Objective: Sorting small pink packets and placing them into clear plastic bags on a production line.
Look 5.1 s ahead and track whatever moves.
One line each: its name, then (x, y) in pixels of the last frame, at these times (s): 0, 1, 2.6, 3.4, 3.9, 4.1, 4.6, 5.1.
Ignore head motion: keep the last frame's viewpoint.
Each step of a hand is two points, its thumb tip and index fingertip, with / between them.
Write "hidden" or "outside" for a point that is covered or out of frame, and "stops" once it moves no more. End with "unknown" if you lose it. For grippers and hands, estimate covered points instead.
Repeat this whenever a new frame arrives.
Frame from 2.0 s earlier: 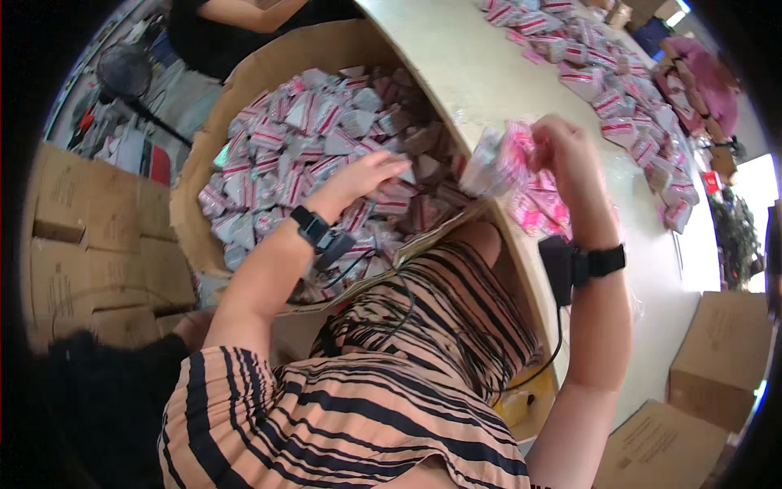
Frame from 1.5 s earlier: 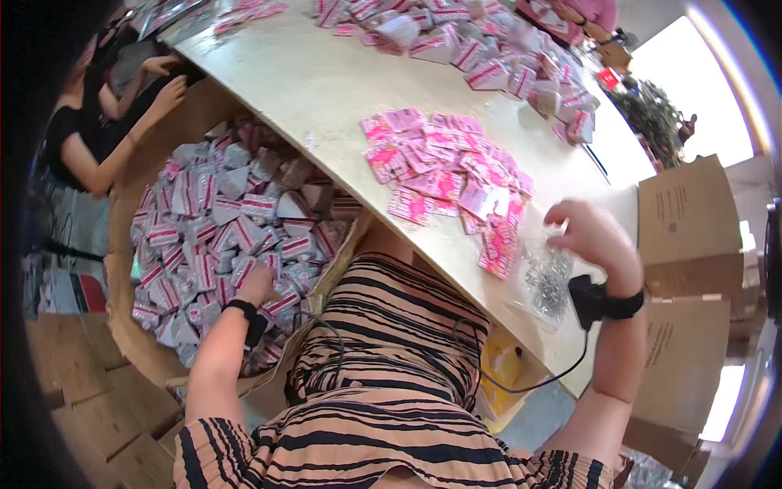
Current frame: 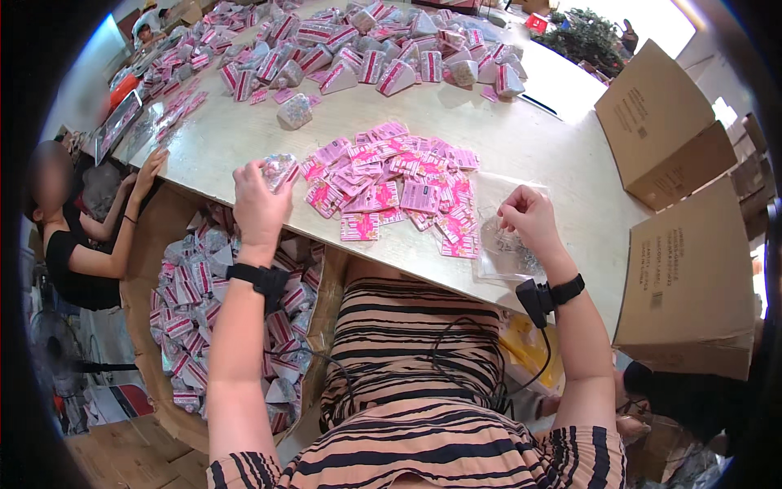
glittery cake-slice pouch: (279, 171) (277, 177) (277, 177) (277, 177) (277, 177) (280, 167) (292, 161) (288, 149)
pink paper tag: (359, 226) (368, 225) (389, 214) (392, 217) (376, 218) (378, 219) (364, 215) (375, 209)
left hand: (283, 179)/(263, 168) (365, 242)/(358, 214) (369, 195)/(362, 194) (371, 229)/(367, 226) (358, 216)/(352, 211) (300, 176)/(275, 155) (300, 169)/(281, 164) (305, 161)/(293, 141)
right hand: (503, 208)/(506, 211) (410, 239)/(410, 237) (398, 198)/(392, 195) (389, 224)/(384, 221) (383, 230)/(374, 224) (385, 222)/(381, 215) (377, 224)/(372, 216) (373, 201)/(374, 194)

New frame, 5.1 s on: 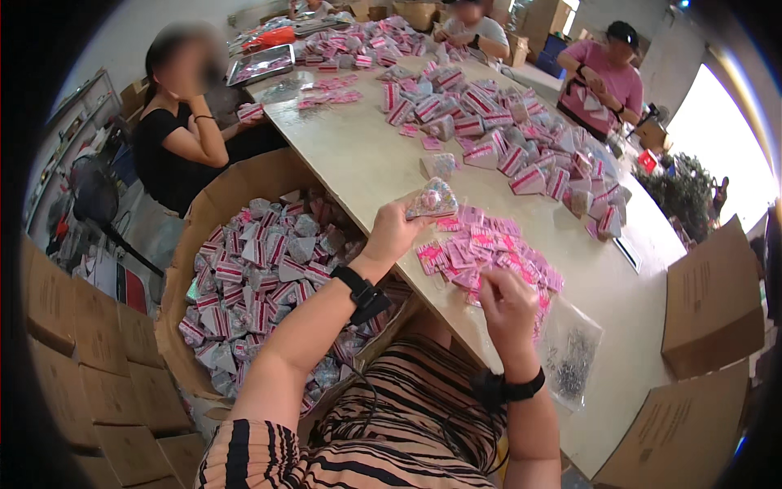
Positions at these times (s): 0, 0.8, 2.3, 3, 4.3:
glittery cake-slice pouch: (433, 200) (455, 224) (455, 250) hidden hidden
pink paper tag: (477, 289) (464, 256) (467, 275) hidden hidden
pink paper tag: hidden hidden hidden (428, 253) (497, 283)
left hand: (436, 216)/(433, 194) (434, 245)/(456, 207) (439, 272)/(452, 230) (425, 268)/(430, 238) (481, 266)/(500, 272)
right hand: (481, 282)/(485, 278) (474, 253)/(478, 250) (490, 243)/(487, 254) (561, 352)/(567, 338) (553, 296)/(553, 285)

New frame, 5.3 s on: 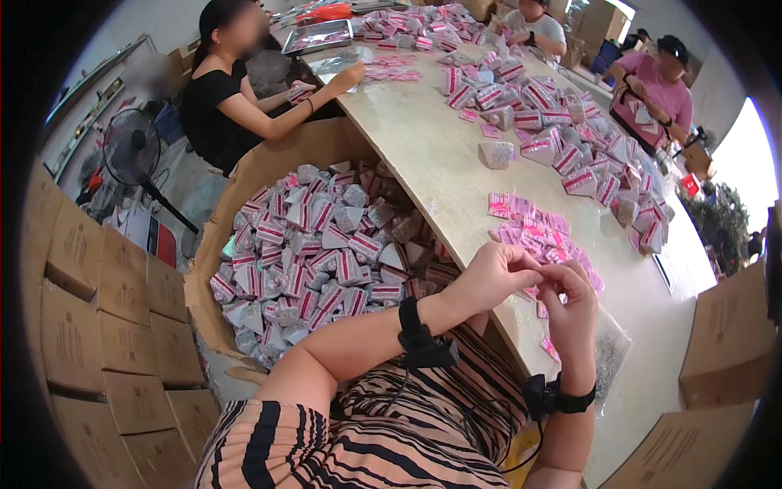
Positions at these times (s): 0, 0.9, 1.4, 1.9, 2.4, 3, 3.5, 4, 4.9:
pink paper tag: (533, 284) (529, 290) (509, 299) (490, 307) (472, 314) (453, 320) (457, 314) (459, 323) (421, 280)
left hand: (540, 276)/(542, 276) (527, 277)/(526, 274) (492, 293)/(514, 282) (467, 297)/(462, 293) (469, 302)/(470, 307) (453, 307)/(456, 313) (404, 255)/(392, 253) (354, 264)/(345, 253) (375, 232)/(416, 236)
right hand: (545, 285)/(541, 272) (539, 281)/(536, 274) (499, 296)/(496, 297) (477, 311)/(475, 297) (480, 310)/(475, 296) (462, 310)/(461, 305) (466, 307)/(468, 307) (467, 311)/(468, 310) (425, 274)/(430, 272)

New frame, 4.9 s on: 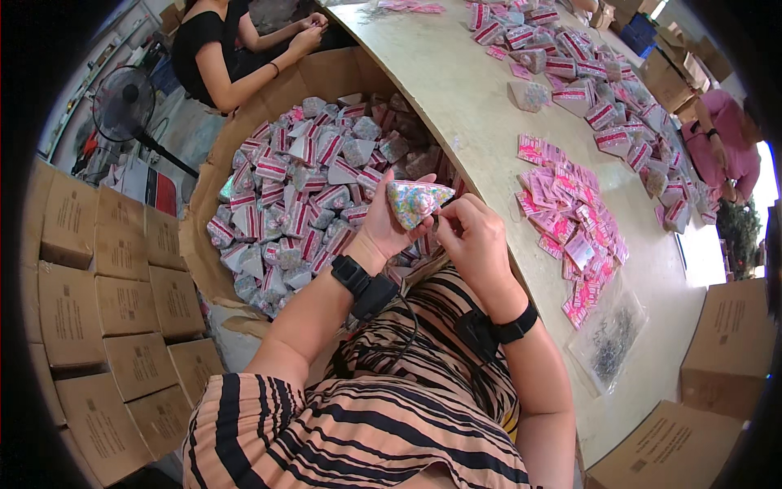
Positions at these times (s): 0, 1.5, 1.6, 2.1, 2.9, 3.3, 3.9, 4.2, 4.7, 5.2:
pink paper tag: (437, 225) (435, 240) (435, 242) (438, 248) (445, 261) (604, 119) hidden hidden hidden hidden
glittery cake-slice pouch: (415, 202) (414, 205) (416, 207) (417, 210) (440, 227) (602, 98) (568, 97) stops
left hand: (386, 168)/(431, 175) (389, 166)/(431, 180) (392, 166)/(436, 183) (402, 166)/(447, 185) (421, 180)/(461, 204) (438, 203)/(451, 213) (416, 210)/(429, 216) (412, 210)/(426, 217) (413, 213)/(425, 220) (411, 216)/(423, 221)
right hand: (442, 219)/(448, 216) (441, 224)/(443, 224) (441, 225)/(443, 226) (445, 234)/(442, 226) (457, 233)/(466, 235) (636, 109)/(634, 109) unknown

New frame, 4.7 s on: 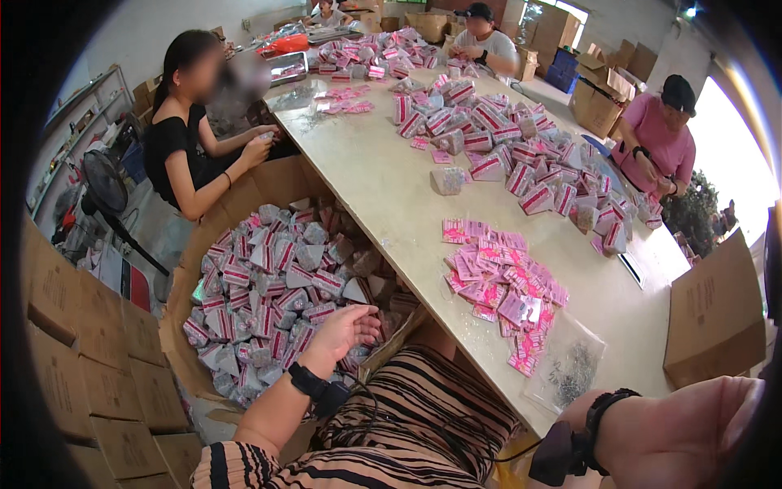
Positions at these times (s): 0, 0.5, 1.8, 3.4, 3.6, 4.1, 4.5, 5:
left hand: (364, 305)/(376, 310) (363, 308)/(374, 311) (362, 314)/(372, 318) (361, 304)/(364, 308) (353, 312)/(349, 307) (346, 357)/(349, 340) (338, 353)/(342, 337) (338, 351)/(335, 333)

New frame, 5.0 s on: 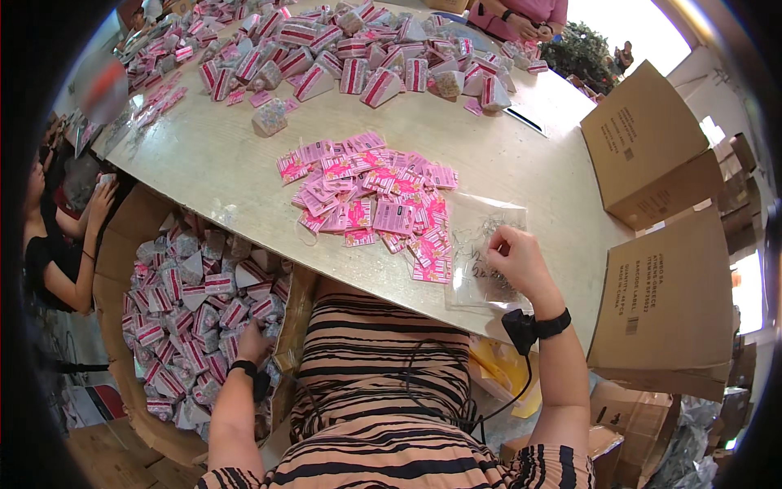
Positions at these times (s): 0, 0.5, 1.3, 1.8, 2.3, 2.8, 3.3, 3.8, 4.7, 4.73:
glittery cake-slice pouch: hidden (257, 333) (267, 214) (279, 196) (264, 201) (264, 201) (264, 201) (264, 201) (277, 171) (277, 171)
pink paper tag: hidden hidden hidden (351, 127) (366, 191) (378, 242) (364, 298) (343, 287) (334, 243) (335, 244)
left hand: (276, 339)/(264, 324) (269, 344)/(255, 333) (256, 226)/(248, 207) (271, 205)/(258, 187) (348, 189)/(342, 177) (364, 235)/(356, 233) (347, 275)/(364, 252) (330, 279)/(334, 276) (296, 187)/(283, 152) (294, 186)/(282, 153)
right hand: (495, 254)/(499, 250) (472, 198)/(466, 193) (348, 138)/(347, 140) (351, 121)/(345, 126) (379, 185)/(378, 191) (392, 213)/(392, 222) (371, 261)/(368, 266) (350, 282)/(339, 275) (340, 231)/(338, 226) (340, 229)/(338, 225)

